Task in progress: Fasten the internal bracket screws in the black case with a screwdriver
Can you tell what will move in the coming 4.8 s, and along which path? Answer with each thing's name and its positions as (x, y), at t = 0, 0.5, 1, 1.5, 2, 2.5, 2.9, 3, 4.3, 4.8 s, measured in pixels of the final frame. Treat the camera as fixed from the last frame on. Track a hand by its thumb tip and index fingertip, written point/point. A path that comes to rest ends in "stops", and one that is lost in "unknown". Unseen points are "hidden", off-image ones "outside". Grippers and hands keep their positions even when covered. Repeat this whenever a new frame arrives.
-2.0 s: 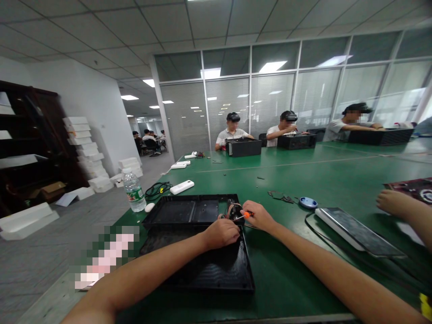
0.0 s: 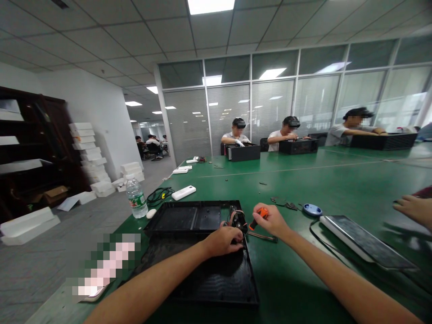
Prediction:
orange-handled screwdriver: (256, 221) (255, 223) (253, 224) (248, 226) (251, 224) (252, 223) (254, 230) (252, 263) (263, 221) (256, 222)
black case panel with ribbon cables: (195, 219) (195, 219) (195, 219) (195, 219) (195, 219) (195, 219) (195, 219) (195, 219) (194, 215) (192, 268)
black case cover with brass bracket: (195, 268) (195, 268) (195, 268) (195, 268) (195, 268) (195, 268) (195, 268) (195, 268) (201, 245) (206, 216)
left hand: (241, 248)/(242, 241) (240, 248)/(245, 240) (239, 248)/(242, 243) (240, 248)/(242, 246) (241, 249)/(244, 244) (242, 249)/(244, 242) (224, 255)/(232, 257) (219, 265)/(227, 264) (200, 241)/(198, 239) (196, 317)/(197, 310)
right hand: (254, 214)/(255, 218) (251, 216)/(254, 220) (250, 216)/(253, 220) (251, 218)/(248, 219) (251, 219)/(251, 217) (251, 217)/(255, 219) (247, 235)/(251, 237) (243, 274)/(249, 268) (237, 248)/(241, 246) (250, 223)/(249, 220)

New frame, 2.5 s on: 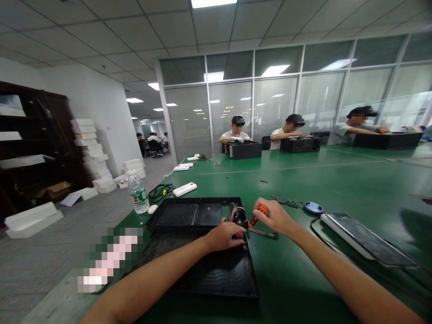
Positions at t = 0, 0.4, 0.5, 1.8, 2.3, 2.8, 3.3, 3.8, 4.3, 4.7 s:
orange-handled screwdriver: (255, 219) (258, 225) (255, 256) (266, 216) (258, 218) (252, 219) (249, 217) (265, 203) (261, 214) (264, 210)
black case panel with ribbon cables: (196, 214) (196, 214) (196, 214) (198, 208) (196, 261) (193, 253) stops
black case cover with brass bracket: (195, 262) (195, 262) (195, 262) (204, 239) (208, 212) stops
left hand: (244, 244)/(246, 237) (227, 249)/(234, 252) (222, 259)/(229, 258) (203, 234)/(201, 232) (200, 307)/(200, 301) (194, 230)/(194, 222) (193, 228)/(199, 221) (206, 228)/(203, 232) (241, 231)/(240, 232) (240, 229)/(240, 232)
right hand: (254, 212)/(258, 214) (250, 229)/(254, 231) (246, 268)/(252, 262) (239, 243)/(243, 241) (252, 219)/(251, 216) (245, 223)/(244, 222) (244, 219)/(244, 217) (260, 205)/(258, 200) (263, 203)/(259, 204) (269, 197)/(264, 198)

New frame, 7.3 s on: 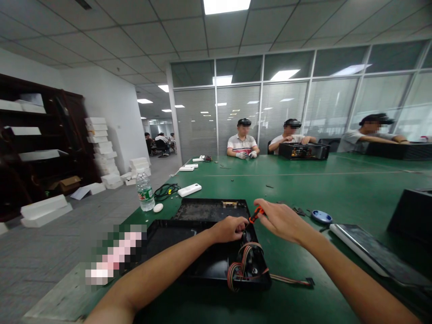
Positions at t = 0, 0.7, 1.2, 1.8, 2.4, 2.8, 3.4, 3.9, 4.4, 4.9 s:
orange-handled screwdriver: (254, 218) (253, 215) (271, 204) (268, 191) (243, 297) (250, 294) (247, 269) (266, 224) (254, 225) (250, 225)
black case panel with ribbon cables: (198, 254) (198, 254) (198, 254) (198, 254) (197, 251) (197, 256) (196, 242) (210, 208) (209, 214) (206, 211)
black case cover with brass bracket: (212, 212) (212, 212) (212, 212) (212, 212) (213, 213) (214, 213) (214, 206) (209, 241) (212, 259) (205, 260)
left hand: (240, 235)/(250, 228) (241, 235)/(248, 230) (242, 234)/(249, 233) (220, 233)/(224, 234) (212, 224)/(214, 220) (210, 224)/(213, 223) (214, 218)/(215, 217) (207, 271)/(207, 270) (215, 269)/(214, 259) (200, 228)/(207, 224)
right hand: (259, 214)/(258, 210) (248, 213)/(252, 209) (279, 193)/(281, 203) (271, 198)/(271, 202) (245, 294)/(249, 281) (258, 290)/(260, 289) (251, 267)/(256, 265) (267, 222)/(269, 223) (253, 225)/(252, 227) (250, 227)/(247, 228)

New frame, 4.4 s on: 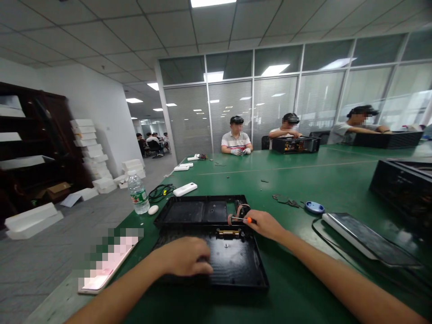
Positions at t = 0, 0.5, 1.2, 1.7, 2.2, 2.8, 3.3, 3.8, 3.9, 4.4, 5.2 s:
orange-handled screwdriver: (248, 221) (245, 221) (253, 211) (250, 214) (250, 216) (251, 216) (251, 216) (256, 213) (255, 212) (247, 211) (270, 214)
left hand: (208, 269)/(207, 259) (194, 228)/(201, 223) (224, 245)/(224, 246) (238, 238)/(236, 236) (249, 242)/(246, 238) (251, 244)/(244, 242) (251, 241)/(243, 239) (250, 242)/(243, 240) (250, 241)/(243, 239) (249, 243)/(247, 241) (248, 242)/(248, 242)
right hand: (247, 221)/(247, 222) (244, 223)/(241, 224) (254, 215)/(254, 214) (251, 217)/(252, 219) (251, 218)/(252, 221) (253, 218)/(254, 221) (253, 219)/(254, 221) (252, 217)/(256, 221) (252, 217)/(255, 220) (253, 217)/(254, 214) (272, 194)/(270, 197)

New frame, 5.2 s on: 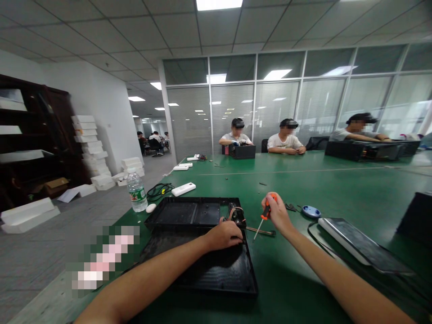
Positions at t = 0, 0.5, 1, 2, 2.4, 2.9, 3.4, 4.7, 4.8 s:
orange-handled screwdriver: (265, 216) (256, 216) (254, 218) (250, 219) stops
left hand: (242, 243)/(243, 242) (240, 242)/(245, 229) (241, 241)/(244, 235) (241, 243)/(243, 238) stops
right hand: (268, 196)/(266, 199) (262, 203)/(262, 202) (256, 209)/(257, 205) (249, 211)/(252, 213) (246, 220)/(246, 219) (244, 225)/(239, 215) (244, 223)/(242, 217) (248, 218)/(244, 210) (251, 215)/(244, 210)

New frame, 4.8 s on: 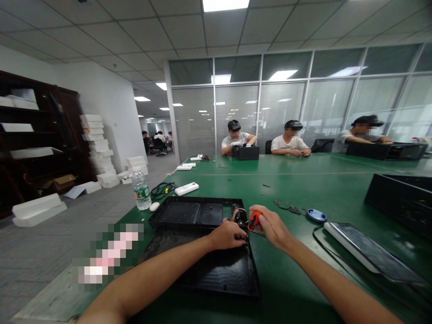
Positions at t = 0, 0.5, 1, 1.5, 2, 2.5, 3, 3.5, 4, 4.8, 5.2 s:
orange-handled screwdriver: (254, 222) (258, 224) (257, 225) (253, 222) (258, 215) (255, 262) (250, 273) (246, 283) (247, 256) (248, 226) (245, 220)
black case panel with ribbon cables: (198, 214) (198, 214) (198, 214) (198, 214) (198, 214) (198, 214) (197, 213) (195, 205) (190, 242) (194, 264) (192, 252)
black case cover with brass bracket: (196, 260) (196, 260) (196, 260) (196, 260) (196, 260) (196, 260) (194, 262) (195, 245) (205, 207) (208, 210) (208, 210)
left hand: (245, 244)/(246, 240) (246, 245)/(248, 240) (245, 245)/(247, 240) (245, 245)/(246, 240) (242, 243)/(245, 239) (221, 238)/(226, 237) (206, 228)/(210, 226) (207, 220)/(205, 216) (199, 283)/(201, 276) (188, 232)/(184, 226) (185, 225)/(183, 222)
right hand: (258, 217)/(250, 212) (260, 216)/(263, 217) (257, 219)/(260, 219) (252, 216)/(255, 214) (269, 214)/(266, 213) (249, 259)/(259, 258) (242, 309)/(250, 306) (238, 272)/(248, 271) (250, 233)/(248, 231) (245, 227)/(247, 229) (242, 222)/(246, 225)

